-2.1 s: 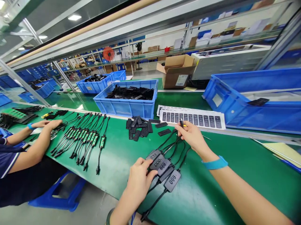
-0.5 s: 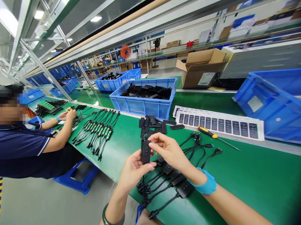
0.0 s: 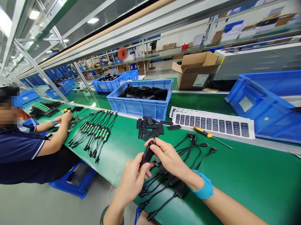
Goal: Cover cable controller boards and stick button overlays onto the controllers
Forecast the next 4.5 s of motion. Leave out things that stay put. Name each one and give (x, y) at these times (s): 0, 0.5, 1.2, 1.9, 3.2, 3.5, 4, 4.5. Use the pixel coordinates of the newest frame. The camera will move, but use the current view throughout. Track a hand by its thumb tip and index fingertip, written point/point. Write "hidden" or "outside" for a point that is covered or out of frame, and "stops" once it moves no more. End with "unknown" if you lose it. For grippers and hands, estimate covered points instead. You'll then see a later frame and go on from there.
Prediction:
cabled controller with green board: (147, 156) (175, 168) (167, 165) (167, 165) (167, 165) (167, 165) (167, 165) hidden
black controller cover: (148, 156) (175, 168) (167, 165) (167, 165) (167, 165) (167, 165) (167, 165) hidden
cabled controller with green board: (106, 136) (106, 136) (105, 136) (127, 141) (145, 155) (153, 154) (162, 159) (163, 161)
black controller cover: (174, 128) (174, 128) (171, 128) (150, 139) (146, 155) (153, 152) (162, 159) (163, 161)
left hand: (149, 163)/(153, 157) (171, 177)/(171, 168) (111, 141)/(107, 139) (133, 148)/(130, 142) (147, 162)/(151, 158) (153, 159)/(154, 151) (161, 164)/(156, 157) (108, 137)/(104, 135)
right hand: (149, 145)/(146, 148) (190, 127)/(191, 129) (174, 130)/(172, 128) (152, 136)/(150, 131) (145, 146)/(142, 147) (180, 120)/(172, 121) (184, 127)/(187, 120) (164, 130)/(165, 134)

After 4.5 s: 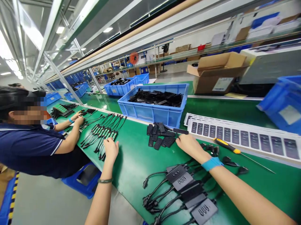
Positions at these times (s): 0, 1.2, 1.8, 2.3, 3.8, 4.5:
cabled controller with green board: (111, 140) (154, 166) (171, 176) (183, 180) hidden hidden
black controller cover: hidden (156, 162) (169, 171) (181, 180) hidden hidden
cabled controller with green board: hidden (120, 141) (120, 141) (120, 141) (154, 159) (161, 166)
black controller cover: hidden hidden hidden hidden (158, 160) (162, 165)
left hand: (117, 142)/(113, 139) (167, 180)/(164, 163) (166, 179)/(171, 171) (178, 190)/(174, 180) (167, 177)/(164, 158) (165, 174)/(169, 172)
right hand: (177, 139)/(179, 144) (158, 154)/(158, 151) (184, 145)/(174, 139) (208, 143)/(220, 137) (161, 153)/(162, 149) (168, 157)/(160, 156)

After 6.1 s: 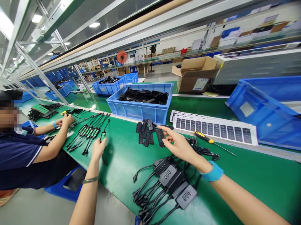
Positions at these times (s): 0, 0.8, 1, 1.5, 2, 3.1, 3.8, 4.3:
cabled controller with green board: (101, 139) (151, 161) (152, 161) (154, 162) (154, 162) (155, 163) (156, 168) (173, 187)
black controller cover: (160, 137) (152, 159) (154, 160) (156, 161) (169, 154) (162, 163) (158, 167) (173, 184)
right hand: (164, 138)/(157, 128) (154, 153)/(154, 146) (155, 151)/(152, 144) (159, 149)/(150, 143) (168, 141)/(166, 141) (165, 147)/(167, 148) (159, 157)/(154, 157) (188, 149)/(178, 139)

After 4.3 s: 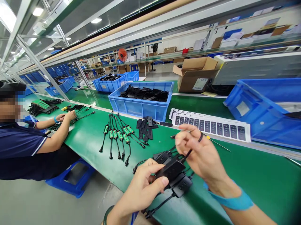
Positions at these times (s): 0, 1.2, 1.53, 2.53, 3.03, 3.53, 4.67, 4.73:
cabled controller with green board: (171, 171) (162, 160) (162, 160) hidden hidden hidden hidden hidden
black controller cover: (171, 170) (162, 160) (162, 160) hidden hidden hidden hidden hidden
cabled controller with green board: (130, 130) (129, 131) (123, 139) (130, 143) (147, 156) (152, 160) (162, 158) (163, 160)
black controller cover: hidden (150, 121) (150, 121) (154, 120) (166, 142) (156, 161) (162, 158) (163, 160)
cabled controller with green board: (126, 132) (124, 131) (119, 137) stops
cabled controller with green board: (126, 139) (122, 138) (120, 141) (113, 147) stops
cabled controller with green board: (120, 136) (118, 135) (116, 136) (111, 138) stops
left hand: (171, 178)/(172, 177) (138, 152)/(136, 140) (122, 146)/(123, 143) (134, 148)/(133, 145) (157, 170)/(153, 155) (165, 180)/(162, 160) (158, 161)/(159, 157) (158, 162)/(160, 158)
right hand: (186, 138)/(177, 131) (183, 148)/(189, 152) (167, 135)/(169, 138) (152, 120)/(154, 119) (165, 144)/(164, 135) (157, 160)/(155, 150) (182, 131)/(184, 131) (184, 130)/(188, 129)

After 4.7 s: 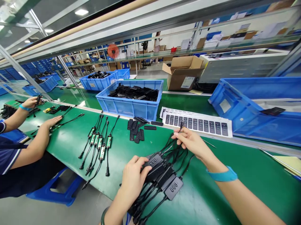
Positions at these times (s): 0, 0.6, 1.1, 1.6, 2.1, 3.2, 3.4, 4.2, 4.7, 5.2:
cabled controller with green board: (109, 142) (109, 142) (111, 141) (121, 150) (135, 161) (145, 163) (154, 165) (153, 163) hidden hidden
black controller cover: (150, 128) (148, 129) (152, 131) (148, 154) (139, 167) (146, 161) (154, 165) (153, 163) hidden hidden
cabled controller with green board: (102, 153) (102, 153) (102, 153) (102, 153) (102, 153) (102, 153) (102, 153) (103, 149) (109, 150) (129, 162)
black controller cover: hidden hidden hidden hidden hidden hidden (143, 135) (142, 133) (143, 138) (142, 159)
left hand: (149, 166)/(151, 161) (112, 147)/(107, 145) (113, 143)/(110, 142) (130, 161)/(126, 151) (147, 182)/(144, 161) (143, 171)/(146, 160) (150, 173)/(150, 162) (106, 154)/(100, 151) (115, 153)/(112, 150) (142, 181)/(137, 156)
right hand: (174, 131)/(177, 129) (153, 130)/(152, 131) (158, 129)/(153, 128) (152, 146)/(151, 142) (140, 157)/(144, 156) (167, 131)/(161, 129) (179, 122)/(181, 126) (140, 138)/(141, 130) (143, 132)/(143, 132) (143, 148)/(146, 148)

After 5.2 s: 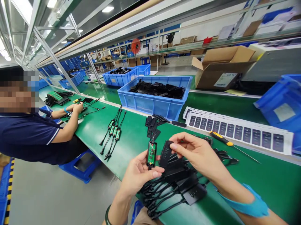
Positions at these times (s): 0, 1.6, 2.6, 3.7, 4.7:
cabled controller with green board: (151, 154) (167, 149) (167, 150) hidden hidden
cabled controller with green board: (118, 134) (118, 134) (121, 132) (154, 156) (166, 150)
black controller cover: hidden hidden (171, 125) (156, 155) (166, 150)
left hand: (163, 174)/(158, 151) (160, 149)/(165, 149) (123, 136)/(122, 136) (164, 168)/(163, 154) (161, 152)/(161, 148)

